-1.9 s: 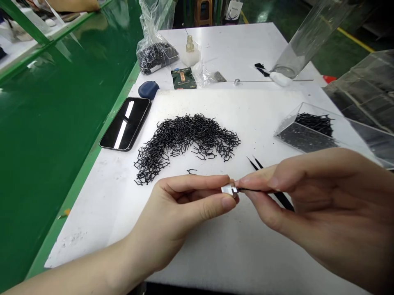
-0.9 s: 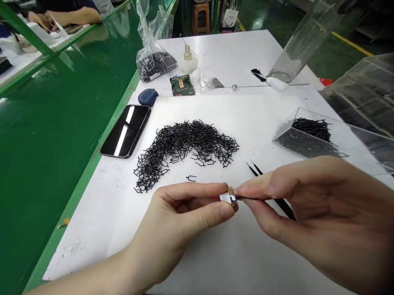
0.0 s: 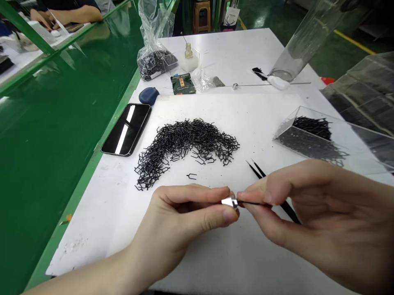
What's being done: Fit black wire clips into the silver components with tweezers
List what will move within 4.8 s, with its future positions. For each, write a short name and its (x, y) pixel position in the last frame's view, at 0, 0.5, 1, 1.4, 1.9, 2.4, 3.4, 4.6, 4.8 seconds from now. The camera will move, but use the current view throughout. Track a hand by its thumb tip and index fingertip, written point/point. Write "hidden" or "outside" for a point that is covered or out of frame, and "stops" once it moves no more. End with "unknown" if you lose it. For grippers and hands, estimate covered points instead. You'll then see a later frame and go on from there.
small silver metal component: (230, 202) (230, 205) (230, 206) (228, 202) (219, 206) (231, 217) stops
black wire clip: (248, 203) (249, 207) (250, 206) (249, 202) (265, 169) (261, 172) (256, 182) (237, 213) (236, 213)
left hand: (264, 216)/(232, 199) (268, 216)/(232, 203) (269, 222)/(232, 203) (264, 221)/(228, 197) (234, 211)/(244, 207) (232, 221)/(238, 212) (203, 214)/(254, 189) (239, 218)/(250, 212) (239, 217)/(249, 209)
right hand: (249, 200)/(263, 206) (242, 205)/(264, 213) (242, 203)/(270, 217) (240, 202)/(269, 213) (247, 173)/(279, 165) (244, 178)/(274, 164) (242, 194)/(282, 182) (227, 234)/(243, 206) (226, 233)/(242, 207)

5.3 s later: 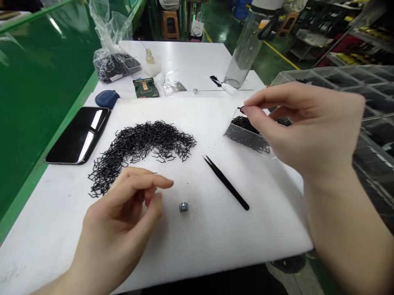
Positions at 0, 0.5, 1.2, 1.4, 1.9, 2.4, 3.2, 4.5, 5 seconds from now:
black tweezers: (227, 183) (227, 183) (240, 123) (235, 119) (234, 141) (230, 143) (227, 142) stops
left hand: (158, 190)/(171, 187) (175, 206)/(188, 193) (181, 209)/(195, 208) (182, 211)/(195, 209) (178, 212)/(194, 214) (185, 213)/(195, 210) (180, 213)/(192, 215) stops
right hand: (243, 109)/(239, 114) (250, 117)/(255, 119) (209, 130)/(198, 138) (195, 139)/(196, 148) (197, 156)/(191, 153) (197, 156)/(192, 153) (198, 157)/(194, 156) (199, 155)/(193, 154) (200, 155)/(193, 155)

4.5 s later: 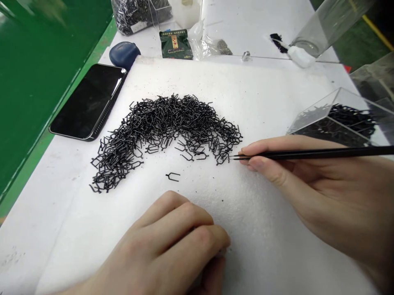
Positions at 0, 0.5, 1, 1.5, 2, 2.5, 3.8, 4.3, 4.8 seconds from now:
black tweezers: (319, 153) (319, 153) (319, 153) (323, 149) (325, 150) (318, 149) (308, 153) (304, 154) (300, 154)

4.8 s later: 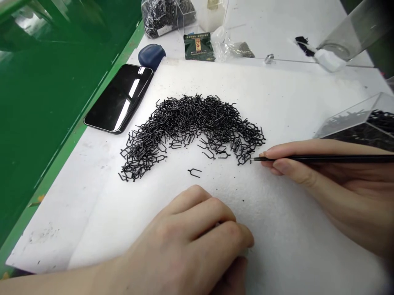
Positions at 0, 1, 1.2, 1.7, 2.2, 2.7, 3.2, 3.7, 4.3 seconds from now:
small silver metal component: hidden (241, 250) (241, 249) (241, 249) (241, 250) (238, 230) (243, 235) (247, 236) (244, 234)
black tweezers: (332, 158) (370, 145) (371, 145) (374, 146) (374, 145) (388, 189) (350, 216) (356, 224) (355, 218)
left hand: (227, 236)/(248, 253) (228, 235)/(254, 255) (229, 234)/(255, 254) (229, 236)/(259, 258) (228, 237)/(257, 256) (235, 229)/(253, 218) (225, 227)/(237, 258) (234, 231)/(247, 250) (223, 227)/(239, 249)
right hand: (269, 160)/(264, 152) (277, 154)/(269, 154) (277, 154)/(270, 155) (274, 156)/(268, 157) (274, 156)/(269, 157) (275, 195)/(273, 200) (262, 225)/(256, 232) (269, 237)/(262, 238) (266, 233)/(260, 236)

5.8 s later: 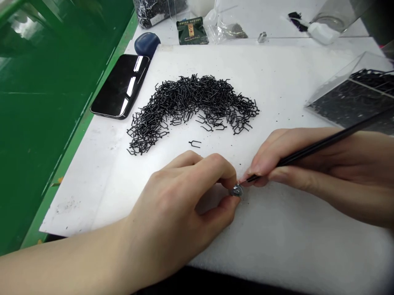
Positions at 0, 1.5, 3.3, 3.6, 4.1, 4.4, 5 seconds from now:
black tweezers: (320, 145) (323, 153) hidden (385, 85) (385, 86) (382, 87) (351, 129)
left hand: (217, 189)/(229, 193) (214, 189)/(225, 193) (234, 191)/(235, 181) (213, 182)/(227, 184) (217, 182)/(233, 186) (216, 182)/(233, 186) (225, 184)/(234, 186)

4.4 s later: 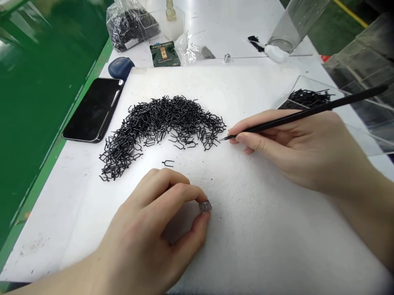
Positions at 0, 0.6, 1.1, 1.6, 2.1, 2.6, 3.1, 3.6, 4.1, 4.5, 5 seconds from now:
black tweezers: (307, 112) (279, 156) (273, 162) (302, 113) (299, 120) (302, 121) (283, 180) (280, 175) (304, 165) (248, 208) (248, 208)
left hand: (190, 203)/(206, 205) (199, 203)/(208, 205) (199, 205)/(207, 207) (197, 204)/(210, 206) (205, 205)/(208, 207) (201, 207)/(215, 205) (204, 207)/(215, 208) (203, 207)/(213, 208) (199, 208)/(215, 205) (195, 210)/(212, 202) (201, 206)/(207, 210)
right hand: (233, 137)/(230, 141) (217, 208)/(212, 208) (218, 203)/(214, 204) (233, 134)/(232, 136) (229, 139)/(224, 137) (238, 142)/(237, 148) (226, 211)/(217, 223) (228, 210)/(221, 221) (241, 161)/(239, 166) (250, 157)/(225, 171) (214, 147)/(201, 153)

